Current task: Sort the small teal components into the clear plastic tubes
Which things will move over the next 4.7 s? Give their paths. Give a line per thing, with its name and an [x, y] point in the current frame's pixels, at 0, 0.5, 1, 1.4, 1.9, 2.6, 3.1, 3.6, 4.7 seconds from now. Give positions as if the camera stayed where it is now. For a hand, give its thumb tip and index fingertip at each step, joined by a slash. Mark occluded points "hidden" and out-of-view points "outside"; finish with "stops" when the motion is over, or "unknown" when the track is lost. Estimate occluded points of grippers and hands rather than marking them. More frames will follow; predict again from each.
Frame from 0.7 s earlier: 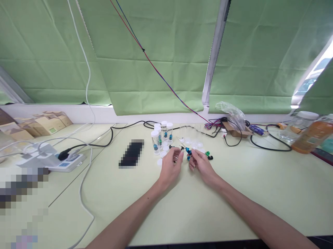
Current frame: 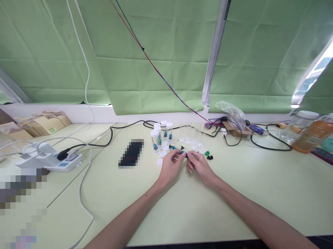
left hand: [186, 153]/[185, 155] [183, 152]/[183, 156] [180, 152]/[178, 157] [176, 150]/[175, 154] [170, 150]/[169, 153] [168, 150]/[168, 151] [168, 151]/[168, 151] [168, 152]/[168, 152] [181, 156]/[180, 156]
right hand: [188, 152]/[186, 159] [187, 151]/[185, 160] [193, 148]/[191, 155] [192, 149]/[192, 156] [192, 150]/[193, 157] [191, 151]/[192, 157] [190, 151]/[190, 158] [189, 152]/[190, 159] [191, 150]/[191, 151]

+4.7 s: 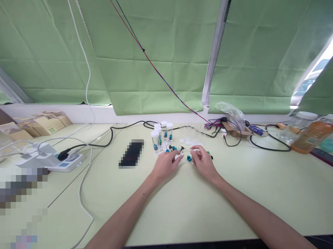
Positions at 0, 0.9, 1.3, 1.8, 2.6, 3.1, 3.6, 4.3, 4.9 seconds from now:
teal component with metal stem: hidden [166, 153] [166, 153] [166, 153] [166, 153] [166, 153] [166, 153] [169, 146] [186, 126]
clear plastic tube: hidden hidden hidden [196, 139] [178, 149] [183, 160] [183, 162] [184, 158] [180, 148]
left hand: [182, 156]/[180, 156] [188, 165]/[193, 164] [189, 168]/[193, 164] [189, 167]/[192, 166] [183, 157]/[179, 145] [188, 165]/[185, 152] [189, 168]/[186, 155] [187, 165]/[185, 152] [182, 157]/[178, 148]
right hand: [191, 150]/[191, 152] [201, 137]/[200, 132] [197, 135]/[197, 132] [195, 137]/[197, 137] [178, 141]/[181, 142] [177, 135]/[179, 138] [161, 145]/[162, 143] [170, 135]/[170, 138] [193, 108]/[192, 114]

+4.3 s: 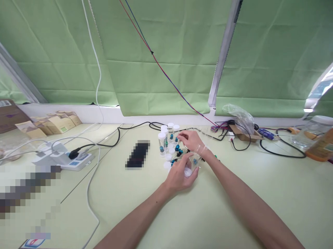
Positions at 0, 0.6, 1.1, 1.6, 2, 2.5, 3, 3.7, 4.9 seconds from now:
teal component with metal stem: [177, 148] [198, 130] [196, 133] [192, 140] [192, 142] [191, 143] [190, 144] [189, 146] [186, 148]
clear plastic tube: [193, 161] [189, 151] [188, 150] [187, 150] [187, 151] [186, 151] stops
left hand: [196, 169]/[194, 155] [190, 160]/[187, 151] [190, 159]/[186, 151] [190, 159]/[185, 150] [190, 159]/[185, 150] [189, 159]/[185, 150] stops
right hand: [178, 137]/[177, 140] [205, 111]/[203, 116] [202, 114]/[201, 119] [194, 122]/[193, 126] [194, 123]/[193, 127] [197, 124]/[194, 128] [196, 125]/[192, 129] [195, 126]/[192, 131] [192, 129]/[190, 135]

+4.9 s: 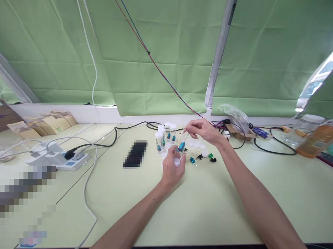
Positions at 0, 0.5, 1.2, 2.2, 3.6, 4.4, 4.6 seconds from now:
right hand: [187, 128]/[185, 133] [190, 124]/[188, 128] [187, 129]/[196, 136] [186, 130]/[195, 137] [185, 134]/[193, 141] [185, 136]/[194, 142] [185, 137]/[194, 143]

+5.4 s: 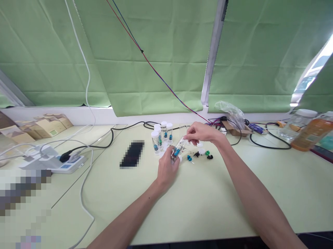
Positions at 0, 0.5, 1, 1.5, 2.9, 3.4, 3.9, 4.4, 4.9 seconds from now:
teal component with metal stem: [176, 153] [180, 154] [180, 156] [179, 157] [177, 156] [173, 151] stops
clear plastic tube: [178, 149] [182, 152] [183, 154] [183, 154] [181, 152] [174, 145] [169, 144] stops
white tube cap: [180, 158] [180, 158] [180, 158] [180, 158] [180, 158] [180, 158] [178, 159] [177, 159] [180, 150]
left hand: [177, 158]/[176, 150] [176, 158]/[179, 150] [177, 160]/[181, 151] [177, 160]/[181, 152] [176, 159]/[179, 151] [177, 151]/[174, 148] [174, 146]/[172, 147] [175, 146]/[173, 149] [167, 143]/[173, 150]
right hand: [182, 140]/[192, 144] [191, 147]/[195, 149] [192, 150]/[199, 149] [192, 152]/[199, 149] [189, 149]/[197, 147] [185, 135]/[189, 140] [180, 162]/[178, 153] [180, 165]/[177, 160] [181, 154]/[180, 150]

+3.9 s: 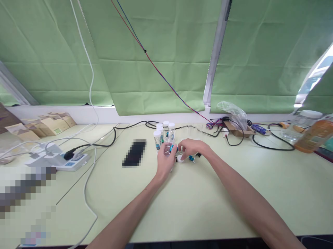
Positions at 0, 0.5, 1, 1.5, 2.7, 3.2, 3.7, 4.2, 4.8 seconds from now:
white tube cap: [180, 158] [179, 159] [182, 150] [184, 151] hidden hidden hidden hidden [188, 152]
left hand: [177, 146]/[174, 146] [177, 146]/[175, 148] [170, 142]/[175, 149] [172, 143]/[175, 148] [177, 145]/[179, 152] stops
right hand: [182, 161]/[180, 153] [182, 165]/[179, 159] [183, 154]/[182, 149] [189, 157]/[184, 152] [182, 151]/[179, 154] [183, 151]/[180, 154] [182, 152]/[180, 154] [181, 149]/[183, 151] [182, 146]/[183, 148]

